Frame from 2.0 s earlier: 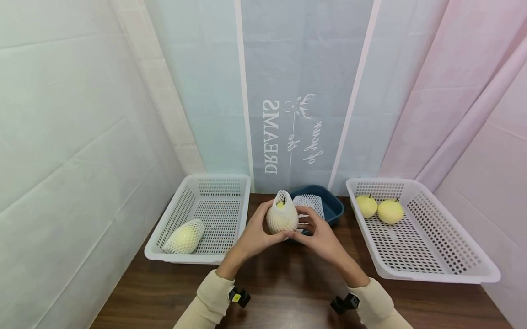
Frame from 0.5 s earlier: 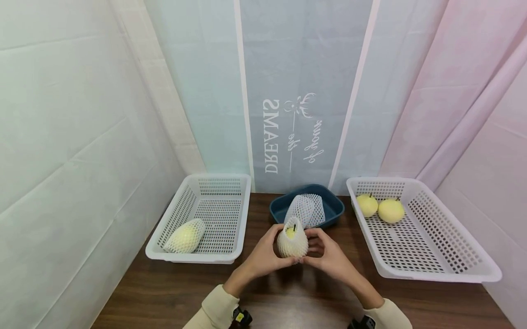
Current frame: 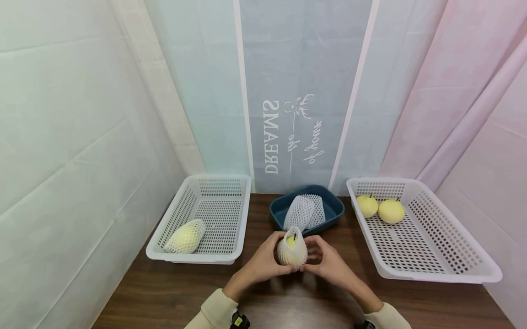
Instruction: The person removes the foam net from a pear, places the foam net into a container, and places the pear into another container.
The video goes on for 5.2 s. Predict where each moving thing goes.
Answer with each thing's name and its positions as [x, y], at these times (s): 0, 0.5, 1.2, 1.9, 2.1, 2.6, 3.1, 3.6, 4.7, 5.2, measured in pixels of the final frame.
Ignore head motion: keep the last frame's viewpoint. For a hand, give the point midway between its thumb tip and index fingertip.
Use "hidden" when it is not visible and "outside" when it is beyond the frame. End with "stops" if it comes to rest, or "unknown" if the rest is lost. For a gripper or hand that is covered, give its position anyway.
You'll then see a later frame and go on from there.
yellow pear: [291, 252] [290, 259] [291, 261] stops
white foam net: [292, 250] [290, 257] [291, 259] [290, 260] [290, 261] [290, 263] [291, 263] [289, 263] stops
left hand: [298, 253] [298, 260] [298, 262] [298, 263] [299, 263] [299, 262] [300, 264] [299, 263] [292, 266] [292, 267]
right hand: [306, 257] [305, 264] [304, 264] [298, 243] [293, 239] [287, 248] [293, 249] [294, 254] [297, 262] [296, 264]

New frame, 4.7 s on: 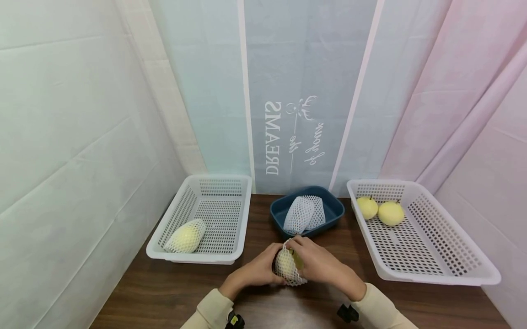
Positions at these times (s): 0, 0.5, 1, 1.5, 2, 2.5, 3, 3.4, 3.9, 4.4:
yellow pear: [290, 264] [290, 265] [290, 263] [291, 261] [292, 258] [292, 256] [293, 252] [294, 250] [295, 247] [295, 243]
white foam net: [288, 265] [287, 266] [287, 265] [287, 263] [287, 261] [287, 259] [286, 258] stops
left hand: [293, 267] [292, 268] [292, 267] [293, 266] [292, 265] [290, 263] [288, 262] stops
right hand: [297, 262] [296, 265] [293, 266] [295, 263] [296, 261] [296, 256] [295, 254] [295, 252] [296, 249] [294, 247]

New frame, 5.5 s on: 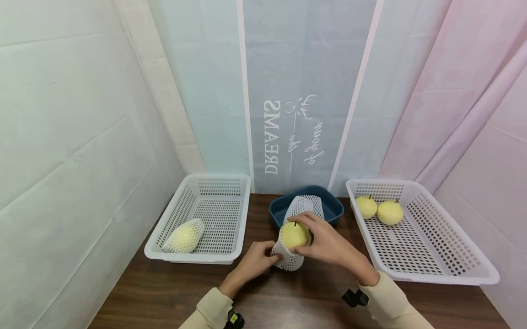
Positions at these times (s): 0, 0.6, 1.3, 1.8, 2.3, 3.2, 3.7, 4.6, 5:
yellow pear: [295, 236] [299, 227] [309, 216] [319, 208] [329, 204] [345, 199] [352, 198] [362, 196] [366, 198]
white foam net: [287, 252] [288, 248] [290, 242] [288, 238] [289, 233] [294, 223] [296, 217] [301, 208] [302, 205]
left hand: [288, 256] [288, 252] [288, 251] [287, 247] [289, 242] [294, 232] [297, 226] [301, 217] [303, 214]
right hand: [293, 238] [298, 229] [308, 216] [319, 208] [331, 204] [347, 198] [354, 195] [365, 193] [370, 196]

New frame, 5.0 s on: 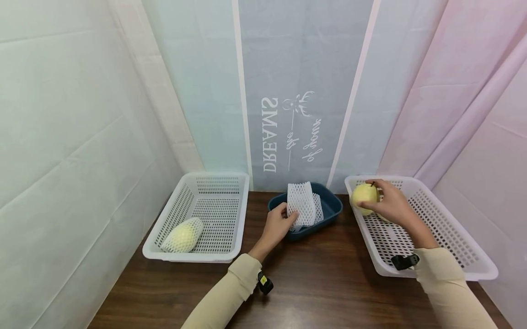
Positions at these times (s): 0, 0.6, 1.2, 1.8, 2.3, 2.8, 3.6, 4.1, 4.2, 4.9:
yellow pear: [365, 196] [368, 199] [372, 204] [372, 211] [372, 215] [373, 218] [374, 222] stops
white foam net: [301, 204] [302, 201] [304, 200] [307, 199] [309, 199] [312, 202] stops
left hand: [301, 213] [303, 210] [304, 207] [308, 207] [310, 206] [312, 212] [311, 217] [310, 219] [311, 219] [310, 214]
right hand: [369, 194] [373, 195] [376, 202] [374, 211] [375, 217] [376, 220] stops

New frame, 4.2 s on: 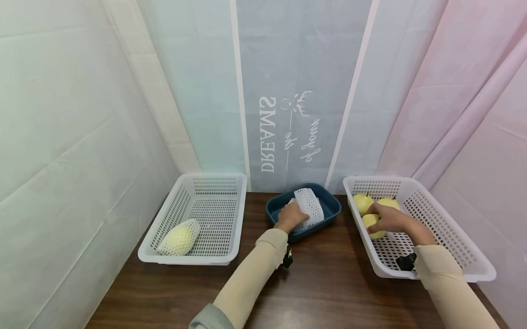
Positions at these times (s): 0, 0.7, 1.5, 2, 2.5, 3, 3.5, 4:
left hand: [309, 220] [309, 214] [308, 212] [306, 209] [305, 212] [303, 215] [298, 218] [293, 219]
right hand: [375, 225] [374, 224] [373, 217] [375, 210] [373, 209] [369, 212] [358, 214] [346, 216]

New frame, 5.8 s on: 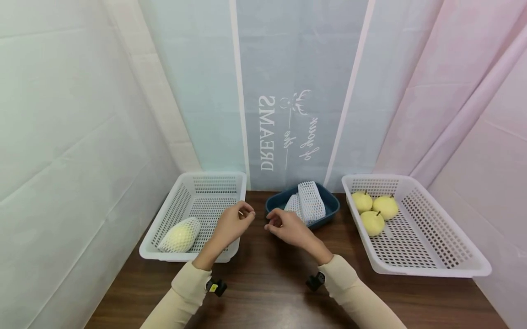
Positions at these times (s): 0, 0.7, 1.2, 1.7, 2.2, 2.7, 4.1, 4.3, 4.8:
left hand: [257, 216] [233, 218] [221, 217] [209, 219] [199, 224] [198, 229] [193, 235] stops
right hand: [270, 225] [252, 223] [249, 220] [248, 219] [245, 221] [242, 224] [240, 227] stops

